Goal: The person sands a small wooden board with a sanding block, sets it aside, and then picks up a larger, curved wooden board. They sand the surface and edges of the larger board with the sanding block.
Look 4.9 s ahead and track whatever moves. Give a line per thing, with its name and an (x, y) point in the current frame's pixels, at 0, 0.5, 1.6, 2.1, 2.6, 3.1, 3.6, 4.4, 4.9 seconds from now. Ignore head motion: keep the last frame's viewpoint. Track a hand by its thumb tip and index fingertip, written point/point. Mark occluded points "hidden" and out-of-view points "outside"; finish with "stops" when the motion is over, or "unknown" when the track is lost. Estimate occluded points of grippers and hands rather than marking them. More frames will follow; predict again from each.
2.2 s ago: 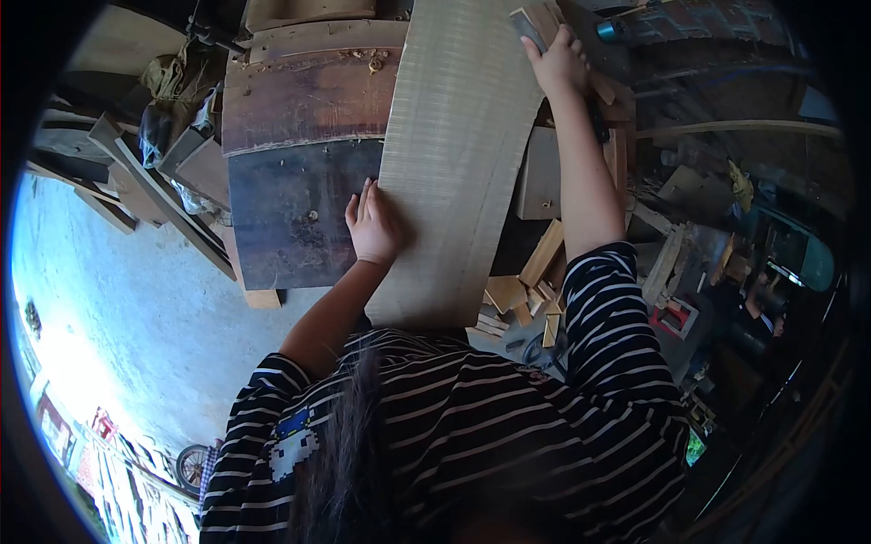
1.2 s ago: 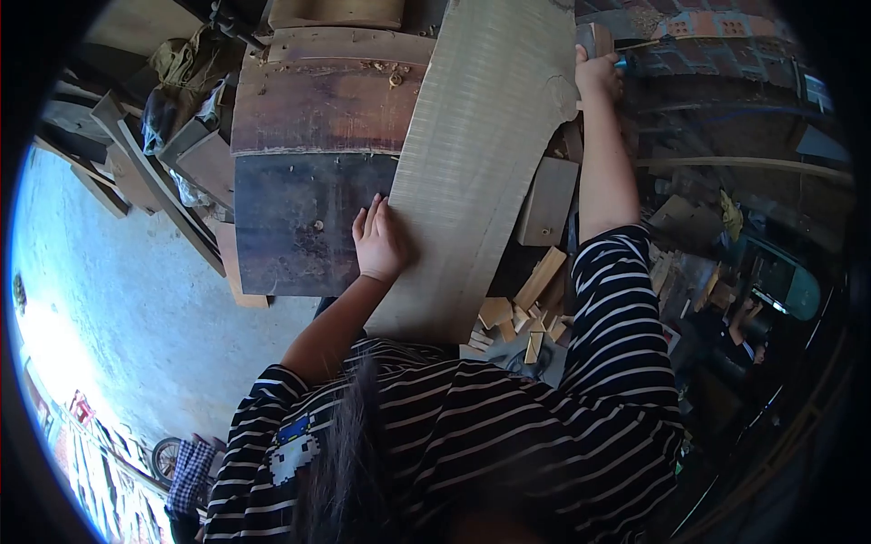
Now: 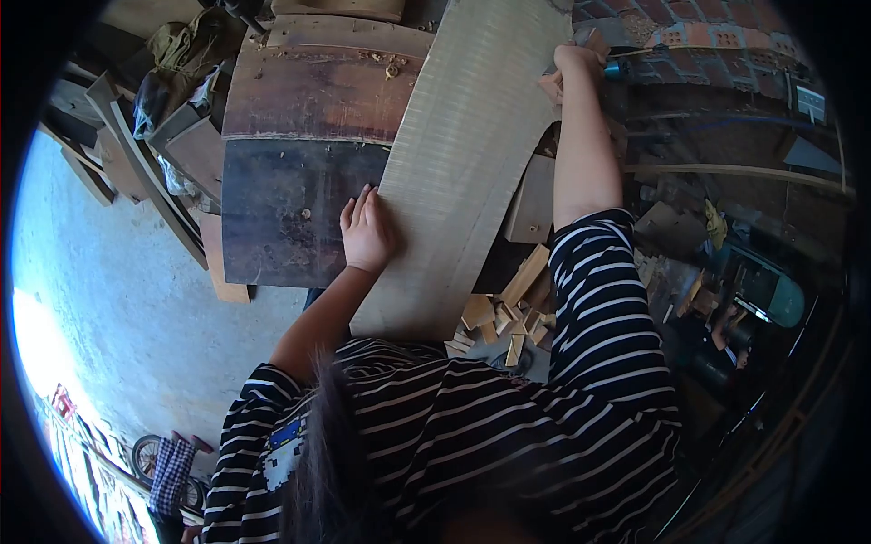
wooden sanding block: (572, 68) (480, 237) (537, 134) (490, 196) (460, 238) (431, 279) (498, 83) (412, 294) (487, 32)
left hand: (379, 217)/(372, 188) (382, 216)/(374, 189) (380, 214)/(371, 188) (379, 216)/(370, 188) (380, 217)/(369, 188) (382, 215)/(373, 187) (369, 256)/(361, 221) stops
right hand: (567, 44)/(596, 71) (455, 244)/(500, 245) (515, 140)/(556, 145) (469, 207)/(514, 201) (567, 33)/(597, 33) (424, 293)/(451, 263) (484, 99)/(522, 74) (402, 305)/(430, 279) (469, 44)/(515, 27)

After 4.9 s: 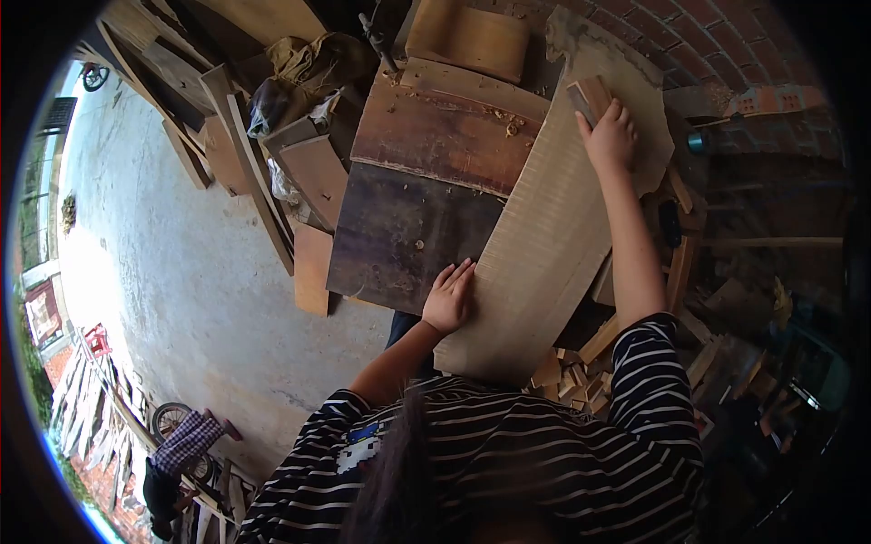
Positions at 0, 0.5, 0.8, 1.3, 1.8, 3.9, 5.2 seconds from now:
wooden sanding block: (593, 105) (572, 164) (501, 339) (600, 126) (513, 291) hidden (605, 162)
left hand: (465, 294)/(471, 265) (467, 294)/(472, 266) (468, 297)/(470, 268) (463, 299)/(469, 267) (459, 325)/(457, 297) unknown
right hand: (579, 114)/(616, 101) (556, 177)/(595, 158) (493, 346)/(525, 328) (582, 136)/(620, 122) (504, 304)/(531, 279) unknown

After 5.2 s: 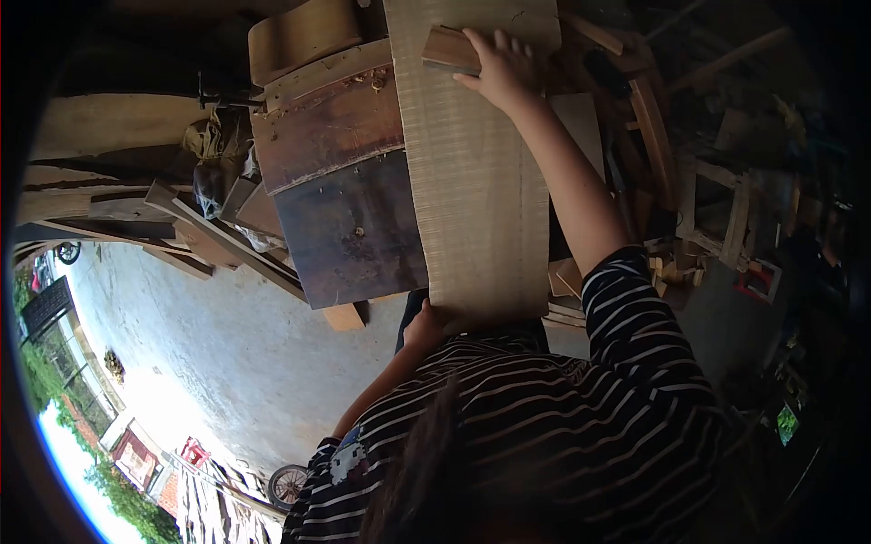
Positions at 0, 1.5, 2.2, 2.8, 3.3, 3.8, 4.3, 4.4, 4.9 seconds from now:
wooden sanding block: (470, 53) (508, 237) (495, 247) (483, 255) (428, 77) (438, 116) (479, 237) (466, 152) (444, 7)
left hand: (451, 319)/(432, 306) (451, 316)/(449, 302) (453, 325)/(444, 304) (449, 320)/(443, 301) (453, 323)/(443, 299) (457, 320)/(442, 298) (453, 322)/(440, 291) stops
right hand: (465, 76)/(471, 30) (506, 249)/(504, 209) outside (484, 267)/(461, 234) (425, 95)/(412, 51) (436, 136)/(412, 94) (480, 251)/(449, 220) (467, 173)/(434, 133) (436, 28)/outside

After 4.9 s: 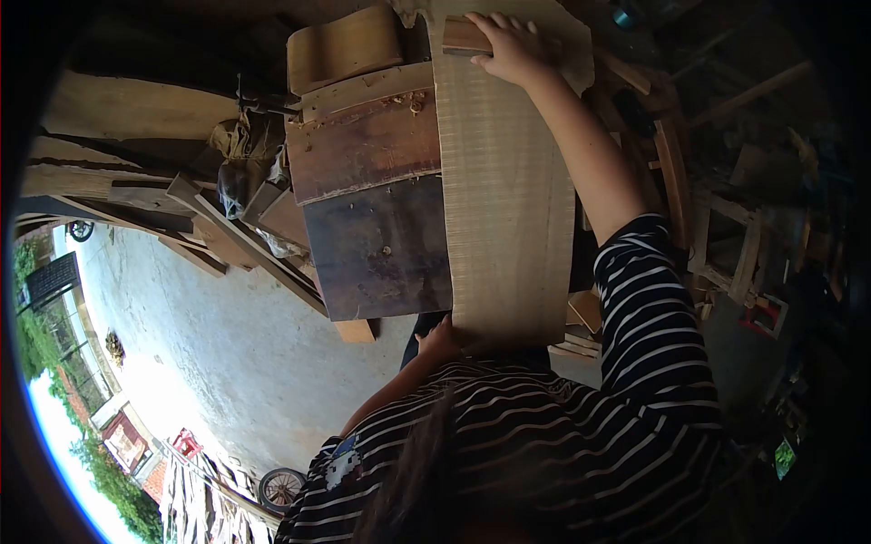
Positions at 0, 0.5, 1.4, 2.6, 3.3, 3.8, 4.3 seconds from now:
wooden sanding block: (487, 38) (524, 310) (526, 220) (523, 225) (513, 43) (540, 115) (556, 209)
left hand: (478, 343)/(454, 314) (473, 342)/(459, 316) (465, 345)/(454, 319) (477, 340)/(478, 327) (468, 341)/(459, 327) (473, 344)/(461, 323) (467, 343)/(460, 317)
right hand: (478, 58)/(469, 15) (523, 317)/(513, 290) (524, 235)/(516, 195) (512, 238)/(533, 199) (503, 62)/(525, 25) (523, 133)/(562, 101) (534, 216)/(576, 188)

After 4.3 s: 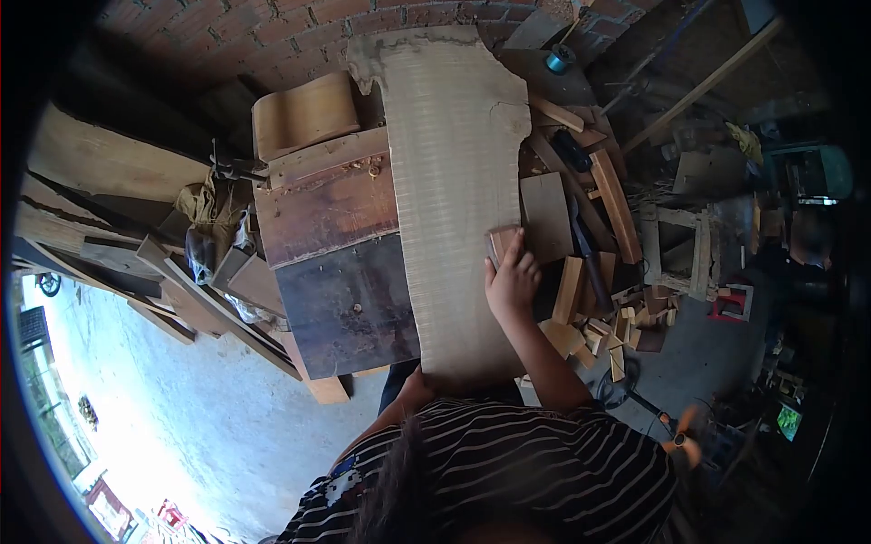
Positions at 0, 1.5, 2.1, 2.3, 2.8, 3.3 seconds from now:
wooden sanding block: (508, 250) hidden (484, 362) (469, 306) (460, 337) (451, 366)
right hand: (489, 260)/(524, 229) (474, 81)/(487, 47) (478, 370)/(466, 357) (468, 319)/(451, 298) (427, 105)/(429, 67) (453, 375)/(430, 367)

